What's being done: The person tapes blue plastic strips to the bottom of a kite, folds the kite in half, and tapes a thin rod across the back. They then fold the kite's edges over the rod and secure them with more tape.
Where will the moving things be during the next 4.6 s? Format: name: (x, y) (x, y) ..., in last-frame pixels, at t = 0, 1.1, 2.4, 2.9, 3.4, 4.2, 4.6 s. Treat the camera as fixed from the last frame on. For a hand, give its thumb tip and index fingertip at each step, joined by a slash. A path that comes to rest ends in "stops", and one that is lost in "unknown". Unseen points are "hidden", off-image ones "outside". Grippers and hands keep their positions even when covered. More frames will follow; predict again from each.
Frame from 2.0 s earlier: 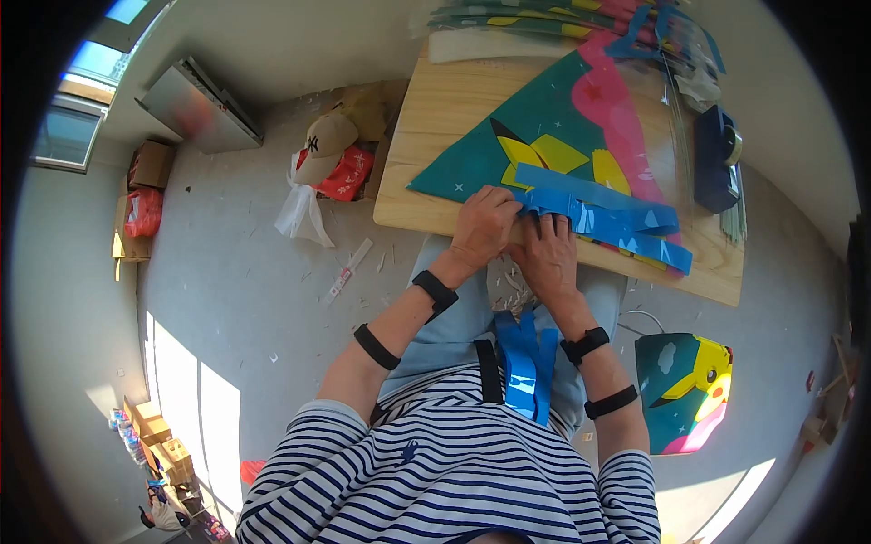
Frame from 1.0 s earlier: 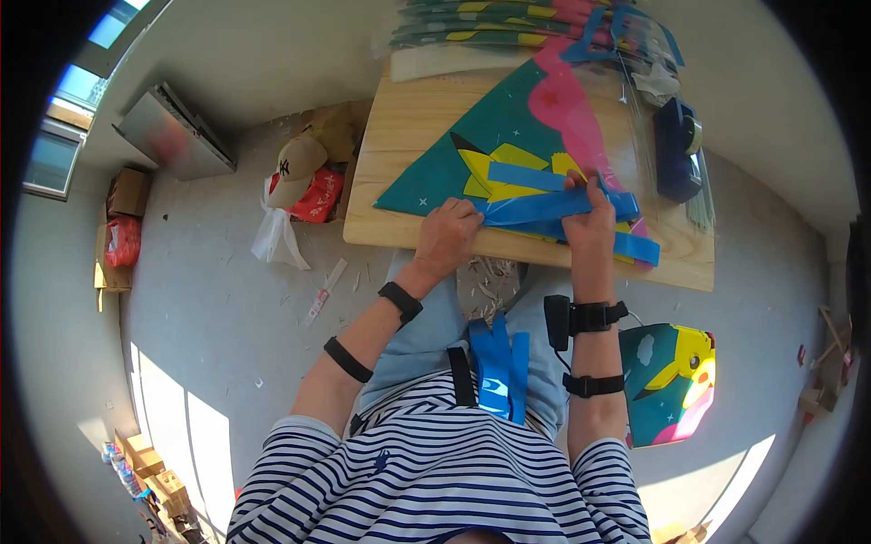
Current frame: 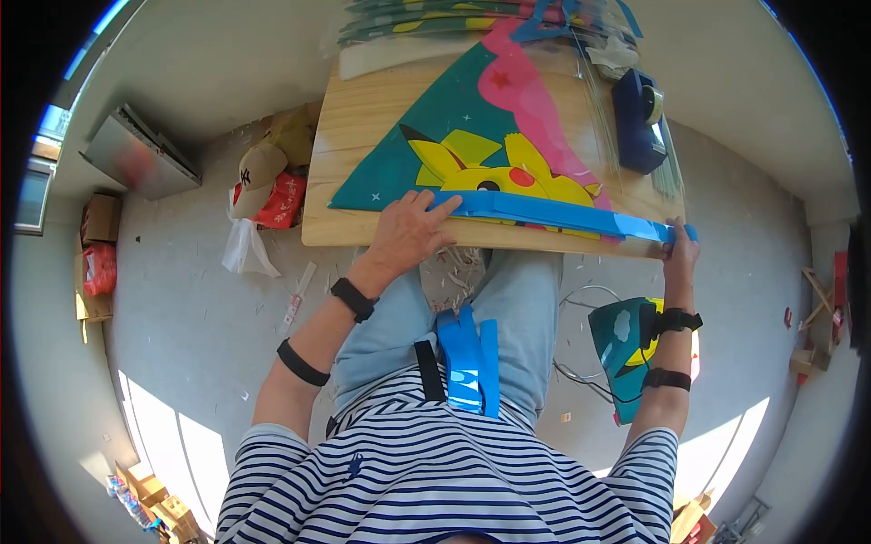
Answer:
blue plastic tail strips: (551, 214) (521, 204) (509, 208) stops
left hand: (447, 237)/(452, 202) (457, 254)/(455, 218) (437, 227)/(439, 203) (440, 195)/(437, 178) (452, 191)/(444, 181) (455, 192)/(437, 183) (450, 197)/(442, 185)
right hand: (679, 215)/(668, 220) (526, 202)/(531, 188) (524, 211)/(527, 204) stops

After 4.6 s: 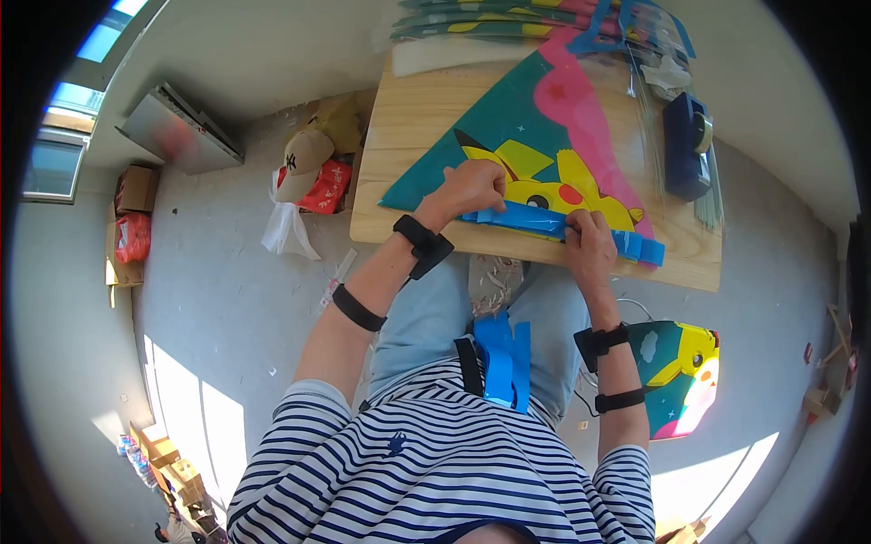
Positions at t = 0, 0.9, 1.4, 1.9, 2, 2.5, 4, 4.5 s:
left hand: (501, 209)/(494, 196) (511, 207)/(519, 202) (511, 229)/(526, 215) unknown
right hand: (572, 229)/(574, 221) (570, 231)/(565, 219) (571, 231)/(566, 219) (583, 229)/(583, 221) (594, 230)/(594, 223) (614, 235)/(616, 232) (548, 258)/(558, 229) (551, 259)/(561, 230)

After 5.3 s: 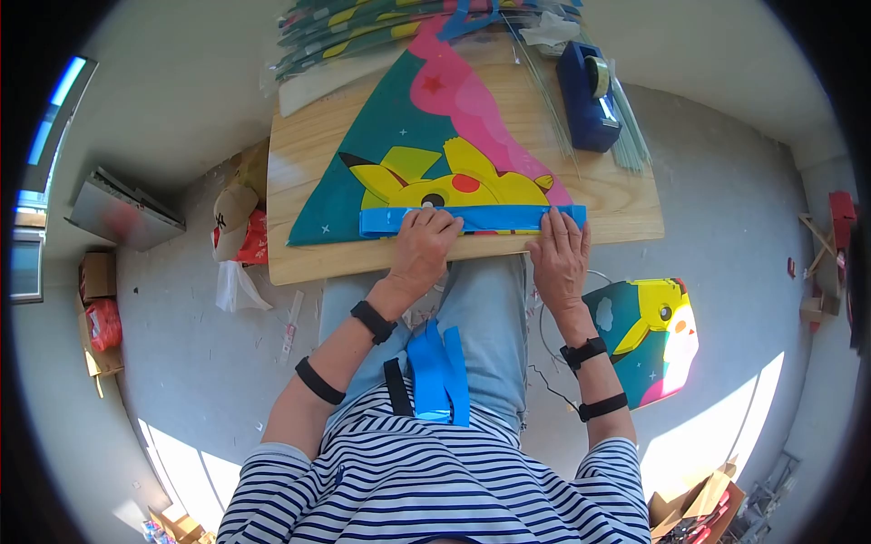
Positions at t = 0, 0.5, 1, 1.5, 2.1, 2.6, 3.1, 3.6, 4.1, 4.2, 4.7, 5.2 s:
thin pale rod: hidden hidden (621, 101) (622, 100) (622, 91) (626, 106) (622, 103) (648, 182) (391, 199) (413, 213) (453, 213) (457, 215)
right hand: (531, 242)/(548, 216) (632, 172)/(638, 173) (636, 165)/(638, 167) (641, 166)/(638, 164) (641, 159)/(639, 155) (649, 197)/(646, 195) (641, 179)/(646, 178) (708, 299)/(708, 296) (513, 202)/(505, 198) (503, 207)/(501, 205) (526, 220)/(527, 218) (528, 223)/(526, 217)

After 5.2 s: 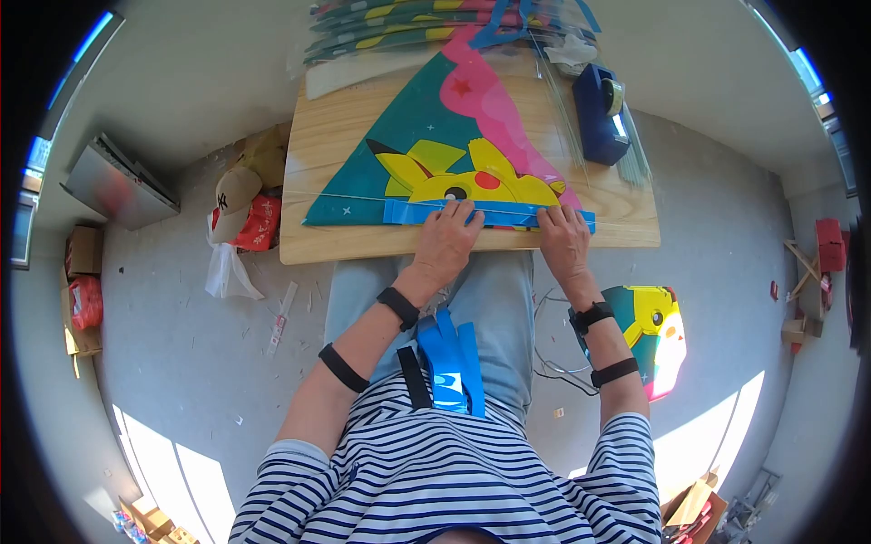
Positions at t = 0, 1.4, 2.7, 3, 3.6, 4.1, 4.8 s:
blue plastic tail strips: (491, 214) (473, 213) (468, 213) (469, 211) (477, 213) (479, 214) (484, 214)
thin pale rod: (479, 208) (447, 202) (456, 210) (458, 209) (463, 210) (469, 210) (474, 211)
left hand: (461, 237)/(479, 214) (401, 202)/(411, 190) (359, 215)/(360, 214) (368, 211)/(367, 208) (435, 216)/(441, 209) (436, 212)/(445, 204) (438, 224)/(442, 217)
right hand: (544, 222)/(542, 216) (486, 241)/(495, 212) stops

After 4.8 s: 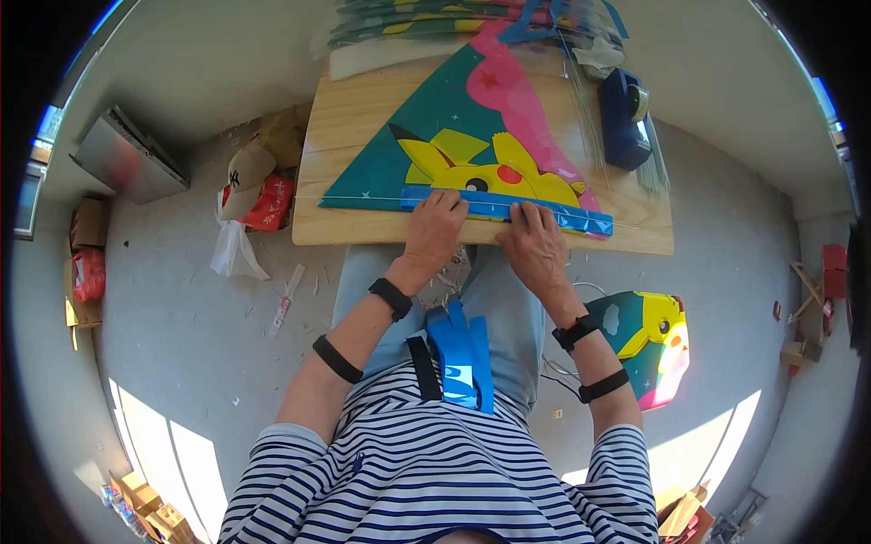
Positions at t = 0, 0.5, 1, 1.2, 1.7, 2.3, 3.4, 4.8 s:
piece of clear tape: hidden hidden hidden hidden (644, 147) (642, 153) (634, 176) (488, 201)
right hand: (504, 236)/(516, 208) (507, 234)/(519, 208) (612, 163)/(622, 157) (649, 141)/(654, 143) (649, 135)/(646, 138) (649, 154)/(647, 157) (641, 167)/(637, 168) (488, 203)/(493, 200)

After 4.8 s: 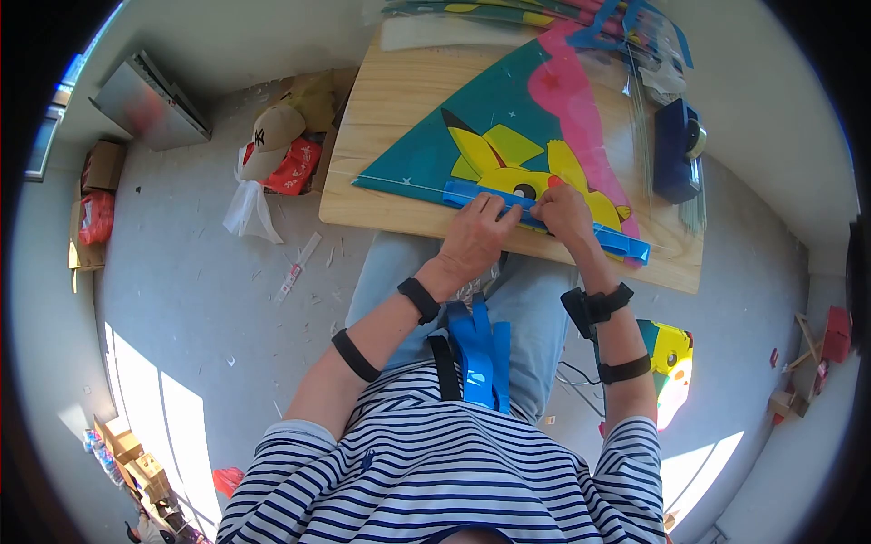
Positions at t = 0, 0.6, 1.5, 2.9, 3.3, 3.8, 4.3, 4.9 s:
piece of clear tape: (532, 208) (531, 212) (554, 215) (558, 221) stops
right hand: (532, 211)/(537, 208) (535, 212)/(547, 215) (561, 216)/(562, 217) (594, 232)/(593, 223) (591, 234)/(591, 227) (593, 236)/(591, 230) (575, 240)/(573, 208) (547, 246)/(546, 213)

